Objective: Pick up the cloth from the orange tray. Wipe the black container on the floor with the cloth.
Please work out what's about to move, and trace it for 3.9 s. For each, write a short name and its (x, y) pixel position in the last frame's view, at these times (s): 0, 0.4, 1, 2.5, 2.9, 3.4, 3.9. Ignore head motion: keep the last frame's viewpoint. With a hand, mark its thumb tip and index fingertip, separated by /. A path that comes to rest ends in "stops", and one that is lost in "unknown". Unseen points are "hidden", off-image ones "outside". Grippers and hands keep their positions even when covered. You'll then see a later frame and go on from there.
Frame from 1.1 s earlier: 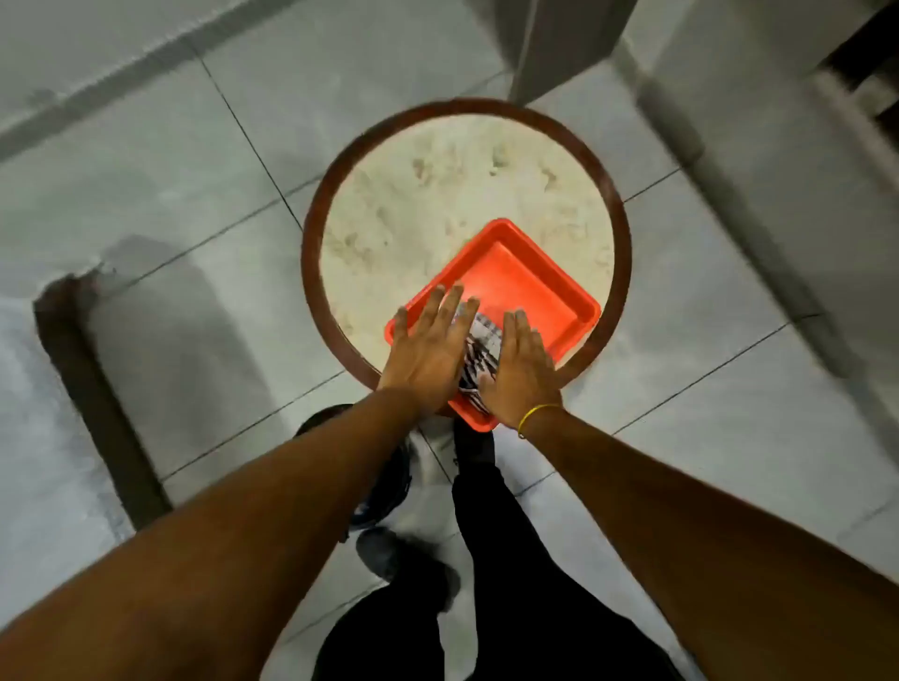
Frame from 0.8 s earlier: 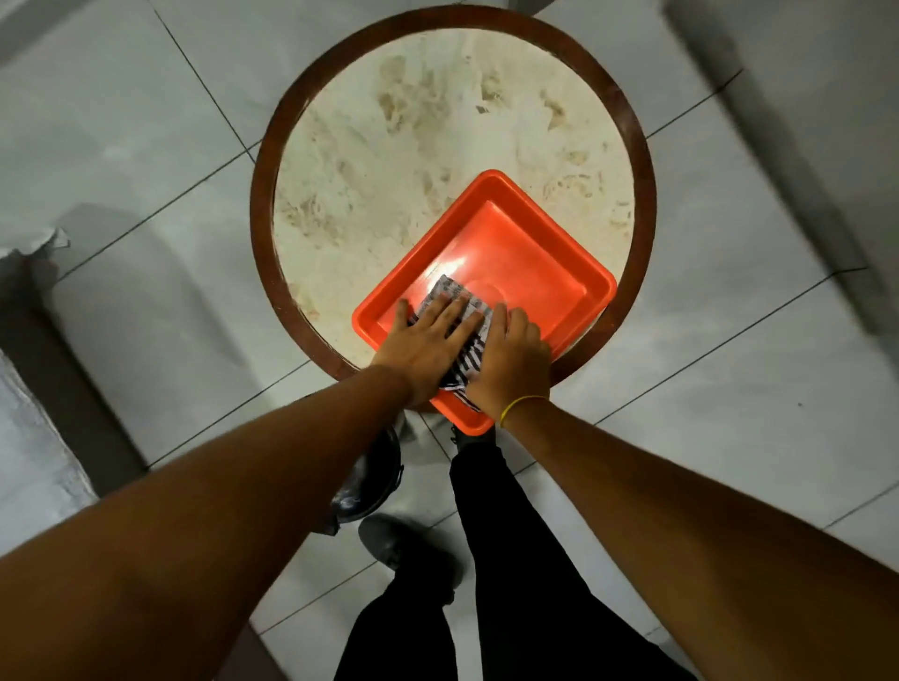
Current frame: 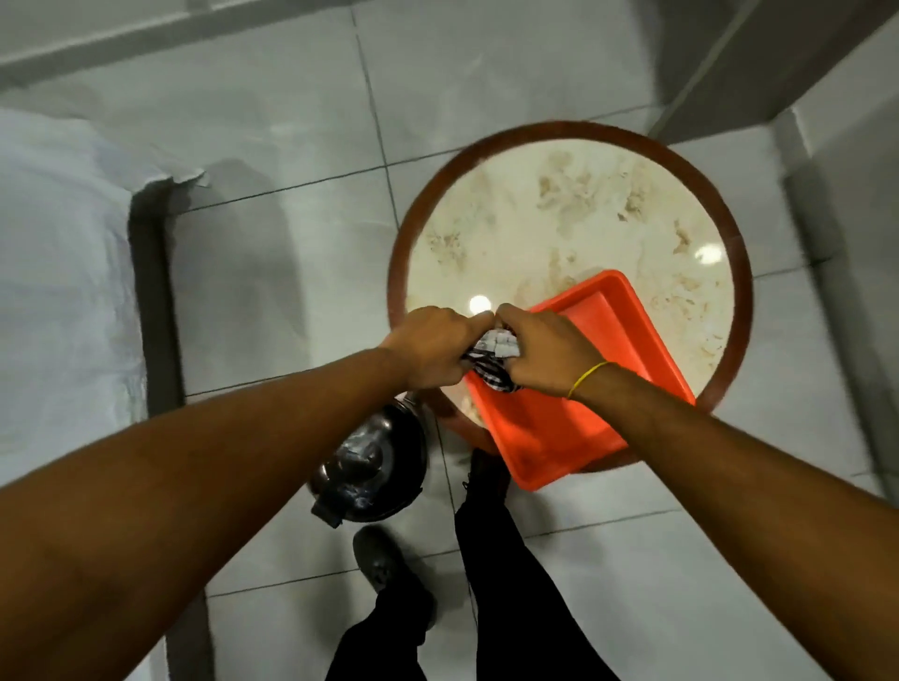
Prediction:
checkered cloth: (492, 357) (297, 357) (330, 432) (337, 480) (375, 433) (362, 491) (373, 496)
left hand: (467, 352)/(479, 323) (284, 374)/(284, 352) (340, 467)/(336, 437) (284, 479)/(320, 481) (289, 471)/(306, 492) (304, 459)/(320, 486) (305, 451)/(316, 489)
right hand: (514, 366)/(506, 343) (324, 363)/(303, 350) (346, 467)/(339, 425) (335, 507)/(301, 490) (364, 425)/(394, 418) (344, 520)/(324, 484) (372, 525)/(339, 512)

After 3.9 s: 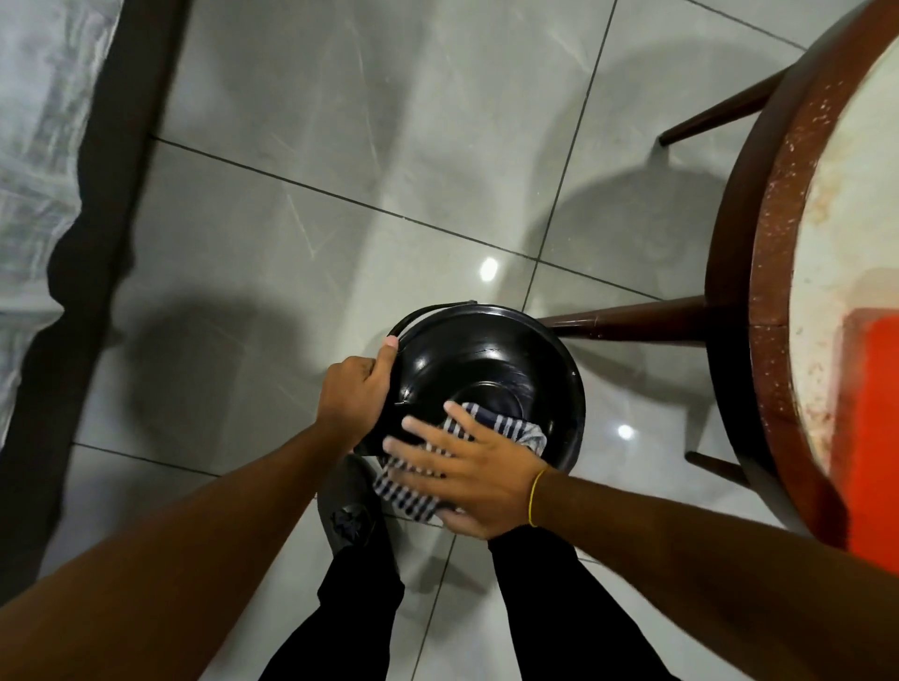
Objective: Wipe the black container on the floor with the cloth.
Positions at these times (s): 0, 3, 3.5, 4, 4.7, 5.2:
checkered cloth: (457, 461) hidden (452, 478) (412, 449) (572, 426) (509, 464)
left hand: (389, 336)/(374, 400) (372, 358)/(389, 392) (380, 359)/(388, 398) (392, 342)/(387, 402) (394, 356)/(386, 407) (394, 363)/(386, 412)

